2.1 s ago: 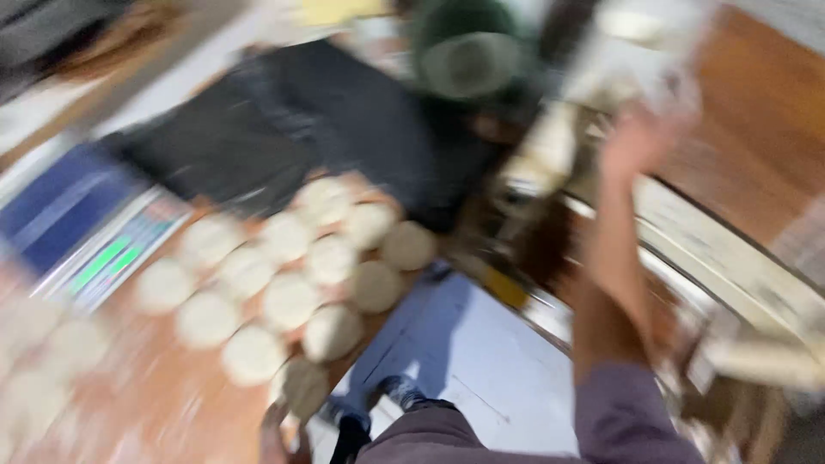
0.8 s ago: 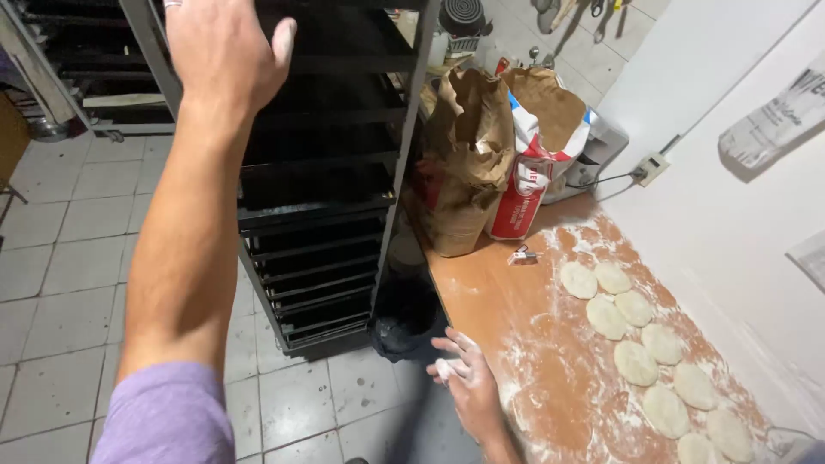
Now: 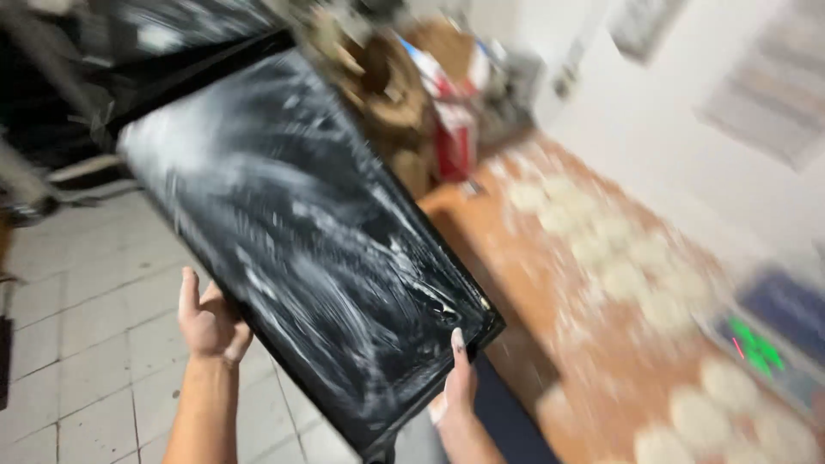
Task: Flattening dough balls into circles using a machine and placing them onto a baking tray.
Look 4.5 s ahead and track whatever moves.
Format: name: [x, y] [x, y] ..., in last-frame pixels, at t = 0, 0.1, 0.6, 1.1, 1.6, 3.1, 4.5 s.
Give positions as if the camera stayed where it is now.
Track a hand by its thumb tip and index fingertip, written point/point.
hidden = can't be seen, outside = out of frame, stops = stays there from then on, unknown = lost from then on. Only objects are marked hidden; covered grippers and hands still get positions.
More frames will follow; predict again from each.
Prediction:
black greased baking tray: [309, 245] [383, 300] [489, 316] [476, 300] [565, 335] hidden hidden
left hand: [196, 268]/[252, 255] [293, 295]/[314, 283] [427, 307]/[438, 321] [437, 320]/[433, 336] outside outside unknown
right hand: [462, 330]/[438, 317] [511, 375]/[512, 377] [592, 387]/[596, 408] outside outside unknown

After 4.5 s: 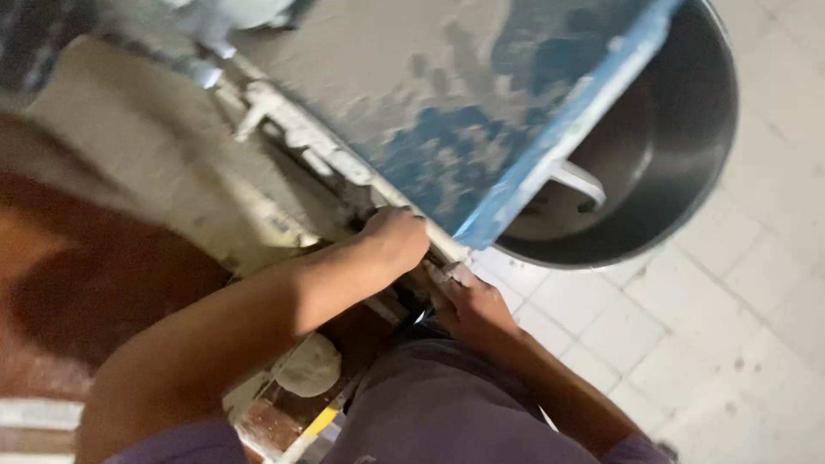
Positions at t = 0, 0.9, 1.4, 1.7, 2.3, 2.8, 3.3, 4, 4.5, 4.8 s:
round dough piece: [307, 365] [285, 385] [10, 305] [38, 251] [47, 266] [53, 259] [104, 247] [113, 241] [114, 252] [102, 258]
left hand: [462, 273]/[469, 265] [239, 446]/[231, 429] outside outside/[13, 202] outside/[15, 218] outside/[5, 214] outside/[66, 220] [4, 214]/[86, 217] [30, 244]/[80, 226] [4, 257]/[61, 240]
right hand: [441, 310]/[436, 279] [295, 376]/[299, 326] [23, 306]/[15, 249] [28, 232]/outside [47, 264]/[32, 224] [33, 275]/[26, 226] [95, 262]/[77, 214] [102, 272]/[84, 229] [59, 283]/[60, 232] [50, 298]/[40, 239]

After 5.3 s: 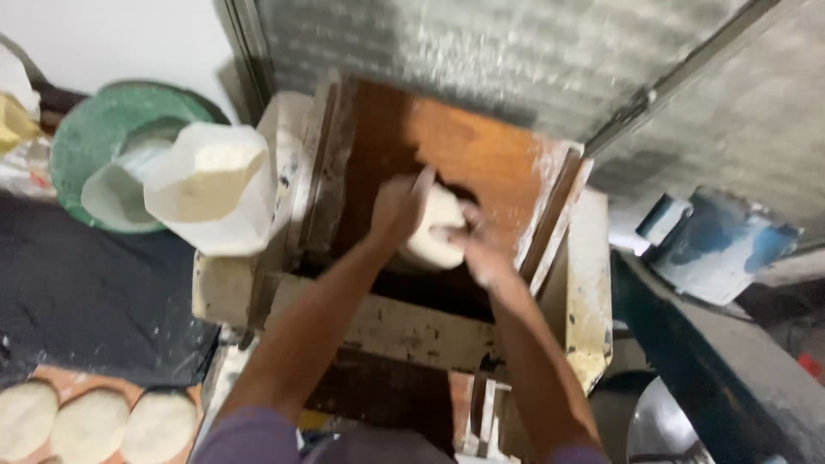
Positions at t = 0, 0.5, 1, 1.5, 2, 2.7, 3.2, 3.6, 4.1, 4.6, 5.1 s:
round dough piece: [434, 228] [398, 252] [387, 312] [380, 423] [423, 223] [390, 313] [383, 416] [427, 216] [407, 287] [378, 390] outside
left hand: [430, 171]/[426, 193] [391, 282]/[384, 270] [325, 320]/[356, 307] [329, 438]/[346, 414] [356, 348]/[363, 344] [325, 326]/[354, 314] outside/[365, 406] [275, 358]/[308, 347] [332, 330]/[358, 316] [332, 384]/[363, 369] outside
right hand: [436, 239]/[445, 209] [431, 243]/[451, 224] [417, 338]/[402, 329] [415, 417]/[411, 388] [437, 196]/[441, 181] [439, 340]/[416, 329] [427, 434]/[411, 382] [455, 189]/[455, 154] [419, 454]/[393, 428] [425, 379]/[400, 356] outside

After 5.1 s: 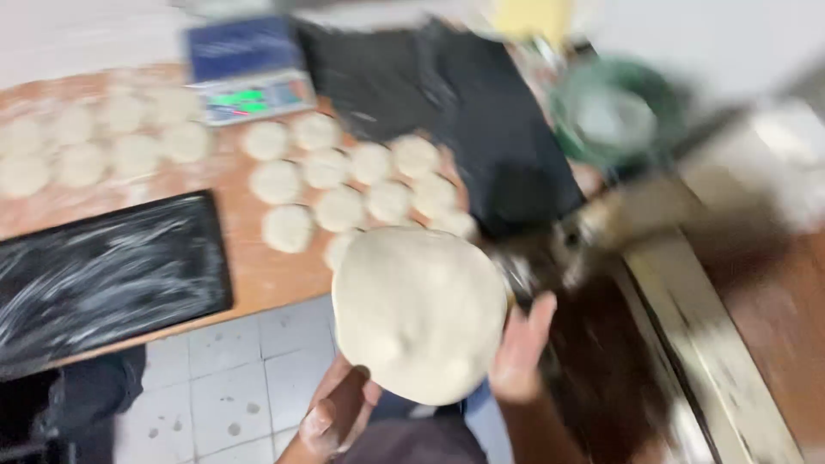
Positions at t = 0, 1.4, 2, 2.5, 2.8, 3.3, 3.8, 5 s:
round dough piece: [419, 313] [206, 229] [197, 230] [192, 227] [188, 222] stops
round dough piece: [286, 228] [286, 228] [286, 228] [286, 228] [286, 228] [286, 228] [286, 228] [303, 223]
left hand: [322, 407]/[368, 327] [164, 223]/[183, 230] [155, 219]/[174, 226] [145, 221]/[147, 203] [144, 232]/[153, 212] [134, 226]/[137, 208] [135, 237]/[145, 224] [143, 240]/[143, 211]
right hand: [554, 300]/[481, 265] [197, 220]/[215, 218] [192, 217]/[218, 215] [196, 228]/[219, 223] [187, 227]/[200, 213] [185, 234]/[200, 220] [181, 235]/[190, 218] [305, 217]/[327, 220]

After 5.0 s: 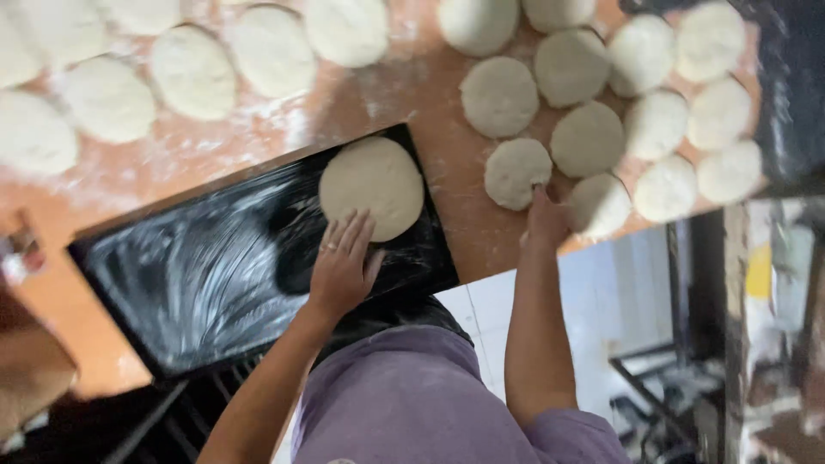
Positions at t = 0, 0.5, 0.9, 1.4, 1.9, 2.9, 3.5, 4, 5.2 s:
round dough piece: [517, 173] [482, 167] [604, 287] outside outside outside outside outside outside
left hand: [380, 253]/[371, 215] [461, 288]/[457, 272] [583, 264]/[592, 259] outside outside outside outside outside outside
right hand: [544, 180]/[564, 177] [507, 162]/[500, 154] [623, 316]/[613, 272] outside outside outside outside outside outside

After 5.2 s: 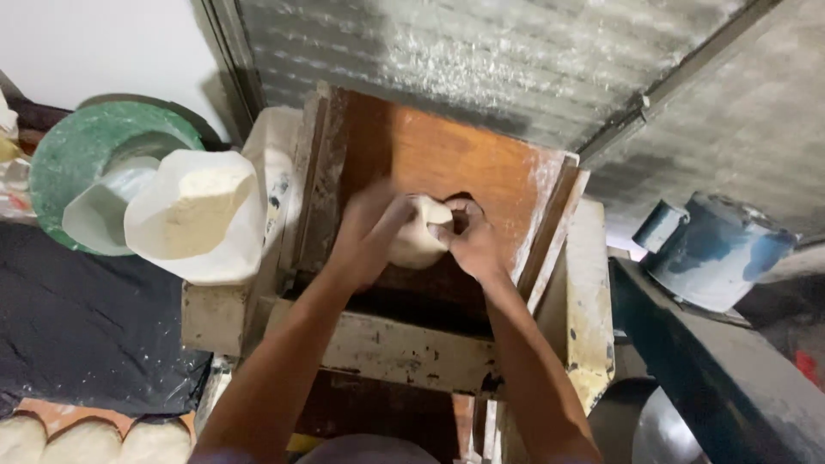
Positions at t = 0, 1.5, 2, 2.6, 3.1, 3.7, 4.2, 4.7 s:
round dough piece: [419, 231] [406, 365] [413, 247] [397, 341] [401, 400] [407, 241] [398, 304] outside
left hand: [406, 204]/[414, 211] [362, 415]/[372, 375] [344, 343]/[368, 338] [345, 347]/[375, 338] [321, 451]/[374, 392] [343, 355]/[364, 356] [336, 344]/[370, 331] outside
right hand: [431, 221]/[447, 199] [445, 341]/[427, 306] [423, 220]/[423, 204] [416, 359]/[411, 354] [460, 413]/[443, 369] [411, 217]/[409, 193] [420, 369]/[417, 364] [364, 449]/[345, 419]

